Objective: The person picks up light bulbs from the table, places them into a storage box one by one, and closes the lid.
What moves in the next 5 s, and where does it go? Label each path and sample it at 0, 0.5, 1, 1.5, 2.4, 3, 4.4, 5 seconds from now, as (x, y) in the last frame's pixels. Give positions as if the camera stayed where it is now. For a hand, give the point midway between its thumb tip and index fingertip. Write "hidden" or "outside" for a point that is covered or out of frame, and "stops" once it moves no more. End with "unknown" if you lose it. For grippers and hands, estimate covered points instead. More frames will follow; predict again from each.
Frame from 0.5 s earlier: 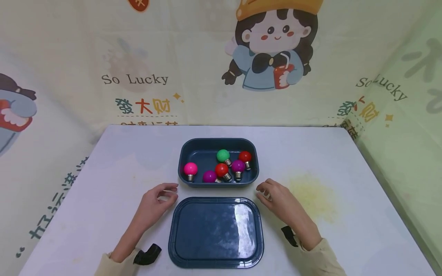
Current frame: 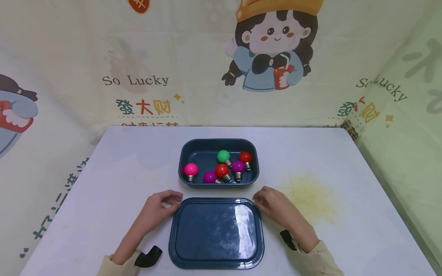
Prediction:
dark blue plastic box lid: (216, 233) (217, 233) (216, 228) (215, 217) (212, 193) (205, 181) (213, 167) (214, 161)
left hand: (179, 202) (178, 207) (175, 204) (171, 197) (161, 183) (150, 177) (164, 170) (172, 171)
right hand: (255, 205) (253, 206) (254, 201) (255, 192) (259, 180) (257, 171) (260, 166) (258, 163)

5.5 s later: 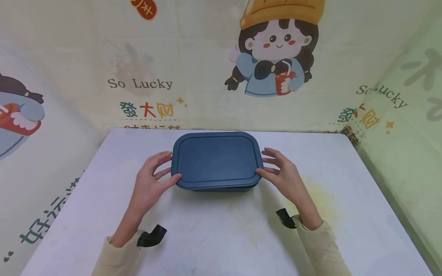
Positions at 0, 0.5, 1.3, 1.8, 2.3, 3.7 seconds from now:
left hand: (174, 165) (176, 165) (180, 165) (182, 164) (184, 163) unknown

